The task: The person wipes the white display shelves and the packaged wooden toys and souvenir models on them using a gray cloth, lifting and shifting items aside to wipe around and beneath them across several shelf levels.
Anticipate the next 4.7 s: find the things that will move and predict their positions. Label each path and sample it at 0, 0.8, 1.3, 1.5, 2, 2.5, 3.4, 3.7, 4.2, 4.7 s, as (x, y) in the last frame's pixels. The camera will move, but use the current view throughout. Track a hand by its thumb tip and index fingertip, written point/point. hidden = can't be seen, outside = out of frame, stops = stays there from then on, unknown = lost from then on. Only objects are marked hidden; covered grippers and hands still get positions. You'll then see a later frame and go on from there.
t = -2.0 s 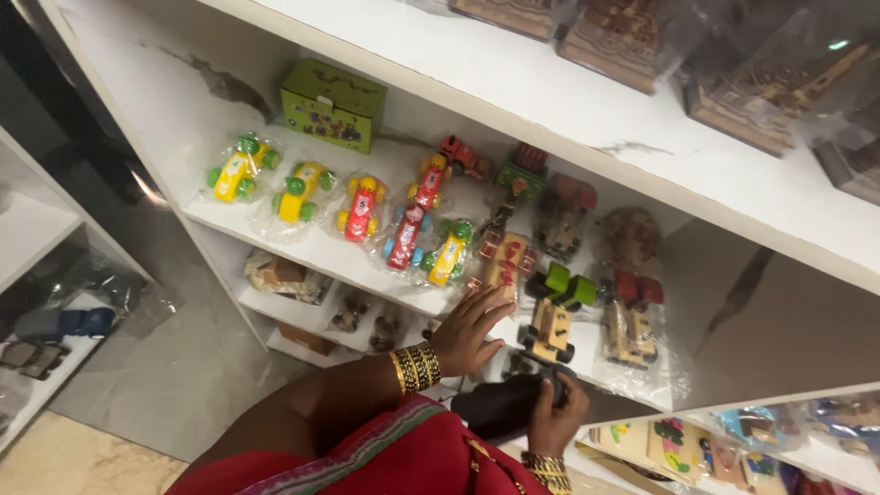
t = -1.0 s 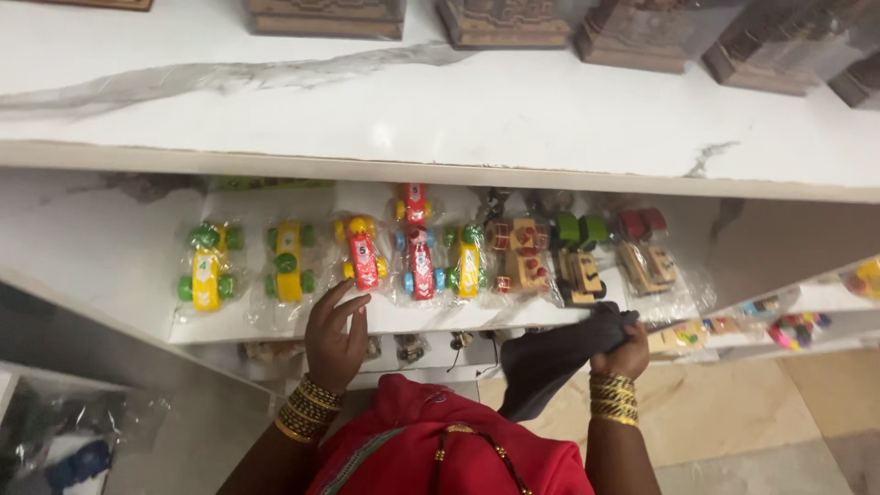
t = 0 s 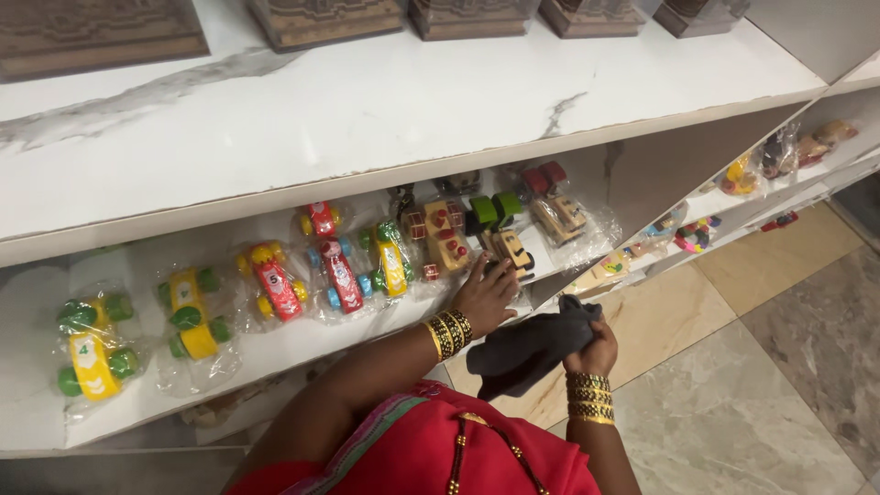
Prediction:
gray cloth: (531, 349) (448, 322) (330, 341) (333, 356) (315, 374) (319, 387) (343, 359) (351, 351) (389, 361) (388, 342)
left hand: (514, 314)/(512, 277) (440, 349)/(431, 332) (315, 305)/(253, 259) (313, 304)/(256, 264) (313, 310)/(280, 276) (300, 306)/(279, 276) (324, 312)/(278, 278) (325, 314)/(273, 275) (368, 321)/(343, 276) (367, 324)/(364, 289)
right hand: (594, 321)/(587, 297) (452, 310)/(460, 270) (303, 271)/(289, 238) (308, 302)/(290, 288) (294, 307)/(279, 282) (303, 315)/(288, 287) (350, 275)/(336, 252) (370, 325)/(353, 298) (409, 285)/(403, 267) (409, 309)/(395, 287)

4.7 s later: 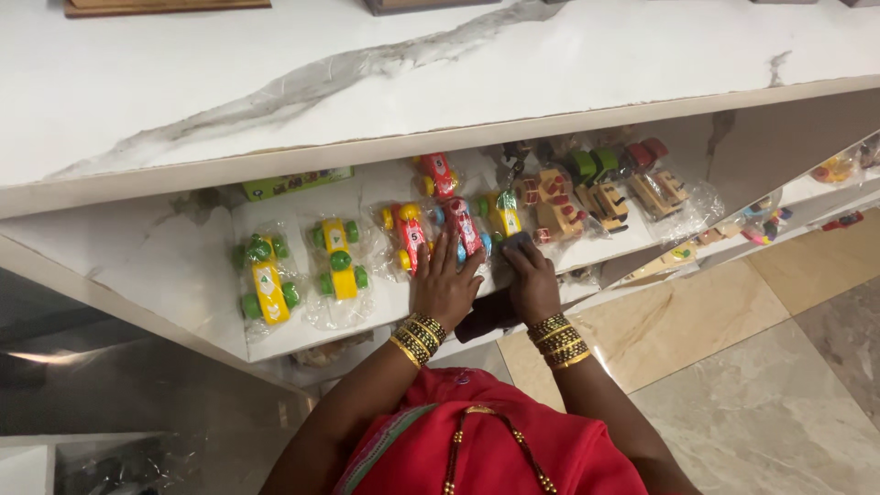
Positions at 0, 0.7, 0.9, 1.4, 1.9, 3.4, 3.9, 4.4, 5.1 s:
gray cloth: (495, 300) (499, 293) (490, 308) (440, 300) (445, 315) (442, 324) (443, 328) (427, 324) (407, 333)
left hand: (481, 280)/(481, 248) (479, 281)/(482, 257) (473, 281)/(469, 256) (417, 271)/(395, 240) (412, 268)/(398, 242) (411, 269)/(394, 241) (402, 285)/(395, 257) (381, 285)/(329, 257) (368, 281)/(331, 256)
right hand: (516, 270)/(505, 248) (519, 274)/(508, 256) (508, 274)/(495, 259) (414, 236)/(404, 213) (415, 245)/(406, 219) (429, 253)/(424, 230) (441, 270)/(435, 251) (415, 261)/(408, 239) (380, 273)/(370, 257)

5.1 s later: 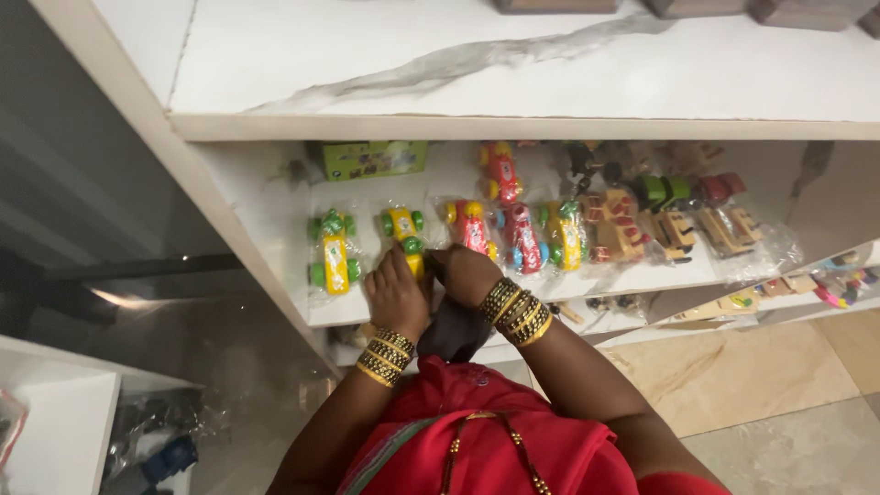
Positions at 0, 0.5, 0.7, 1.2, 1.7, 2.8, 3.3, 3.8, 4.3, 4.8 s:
gray cloth: (452, 327) (435, 327) (432, 332) (441, 331) (437, 329) (443, 342) (442, 342) (447, 327) (444, 332) (440, 337)
left hand: (424, 271)/(394, 242) (415, 277)/(396, 249) (415, 272)/(397, 245) (417, 274)/(395, 238) (423, 276)/(396, 238) (407, 211)/(402, 210) (397, 212)/(398, 209) (401, 205)/(406, 205) (387, 189)/(389, 181) (382, 239)/(370, 220)
right hand: (436, 265)/(429, 249) (410, 271)/(396, 245) (423, 283)/(403, 262) (442, 283)/(427, 279) (440, 272)/(433, 253) (428, 296)/(425, 259) (422, 283)/(433, 268) (412, 263)/(410, 229) (415, 277)/(405, 233) (427, 287)/(427, 252)

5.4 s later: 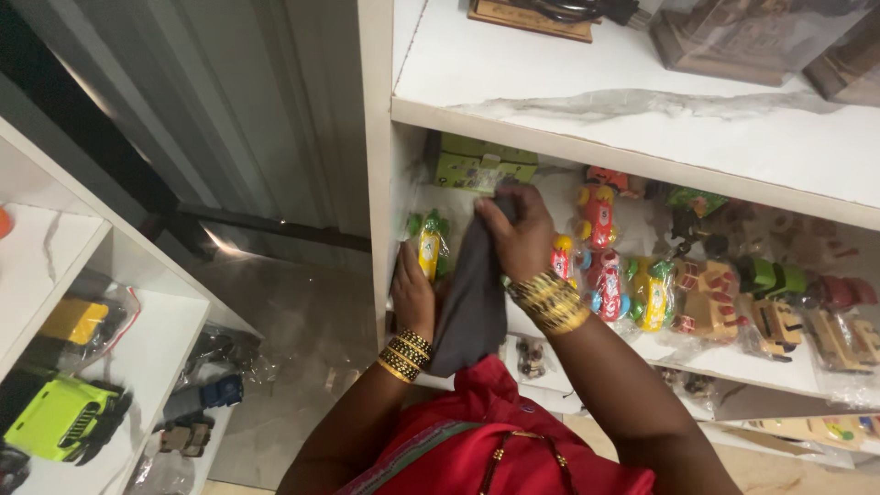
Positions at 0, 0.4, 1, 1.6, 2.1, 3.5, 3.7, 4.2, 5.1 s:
gray cloth: (470, 292) (450, 323) (455, 316) (454, 307) (533, 329) outside outside outside outside
left hand: (426, 268)/(406, 242) (418, 274)/(401, 244) (416, 269)/(402, 242) (414, 271)/(402, 244) (450, 284)/(426, 250) (821, 336)/(822, 311) (853, 290)/(845, 270) (781, 218)/(753, 193) (796, 254)/(804, 229)
right hand: (475, 217)/(491, 206) (448, 283)/(435, 272) (458, 266)/(444, 249) (440, 257)/(434, 228) (581, 303)/(570, 274) outside outside outside outside

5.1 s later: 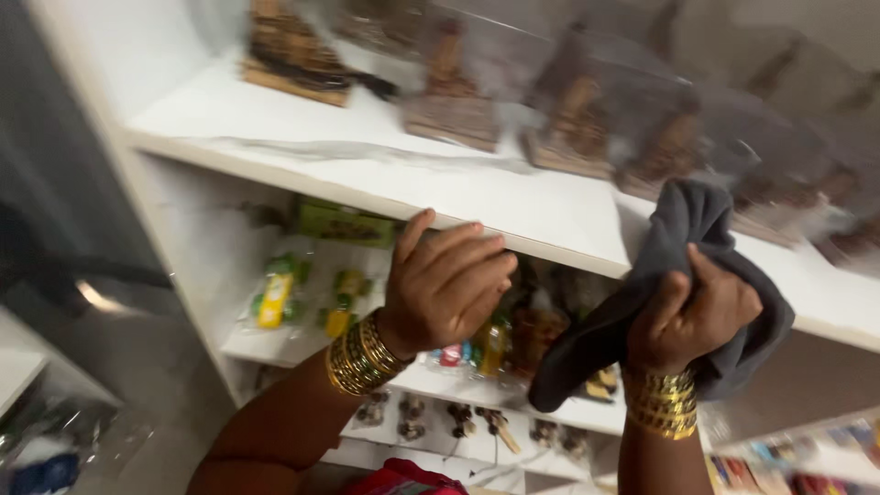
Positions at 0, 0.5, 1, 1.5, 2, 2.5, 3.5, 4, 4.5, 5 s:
gray cloth: (667, 289) (373, 198) (339, 178) (672, 297) (867, 379) (712, 332) (605, 262) (589, 280) (615, 286) (670, 291)
left hand: (501, 280)/(502, 258) (277, 276)/(284, 261) (258, 277)/(197, 242) (361, 272)/(333, 237) (417, 240)/(413, 225) (529, 152)/(503, 110) (646, 65)/(611, 65) (662, 51)/(597, 76) (680, 67)/(605, 88) (787, 129)/(746, 107)
right hand: (673, 274)/(689, 256) (273, 193)/(295, 127) (245, 195)/(251, 122) (623, 291)/(681, 258) outside (719, 279)/(751, 264) (609, 147)/(629, 112) (586, 175)/(582, 142) (620, 197)/(606, 180) (725, 216)/(732, 187)

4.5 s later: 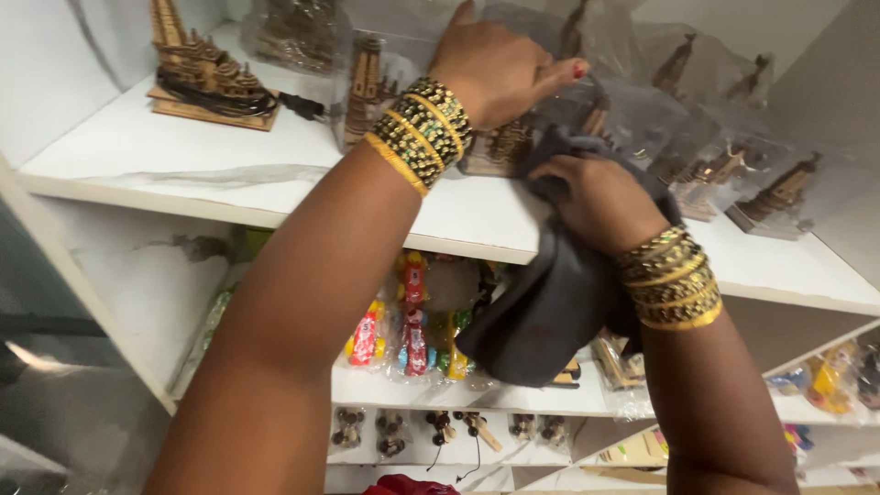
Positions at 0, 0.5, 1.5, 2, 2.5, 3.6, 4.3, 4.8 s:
gray cloth: (557, 275) (607, 273) (601, 285) (608, 304) (665, 312) (687, 326) (743, 337) (723, 319)
left hand: (582, 66)/(523, 91) (687, 114)/(651, 98) (692, 103)/(649, 100) (647, 111)/(648, 92) (768, 131)/(758, 106) (752, 148)/(722, 136) (715, 162)/(717, 137) (731, 168)/(759, 112)
right hand: (551, 191)/(536, 176) (646, 198)/(648, 172) (634, 191)/(625, 161) (674, 226)/(649, 198) (761, 241)/(759, 202) (767, 250)/(741, 228) (818, 232)/(795, 207) (724, 278)/(727, 247)

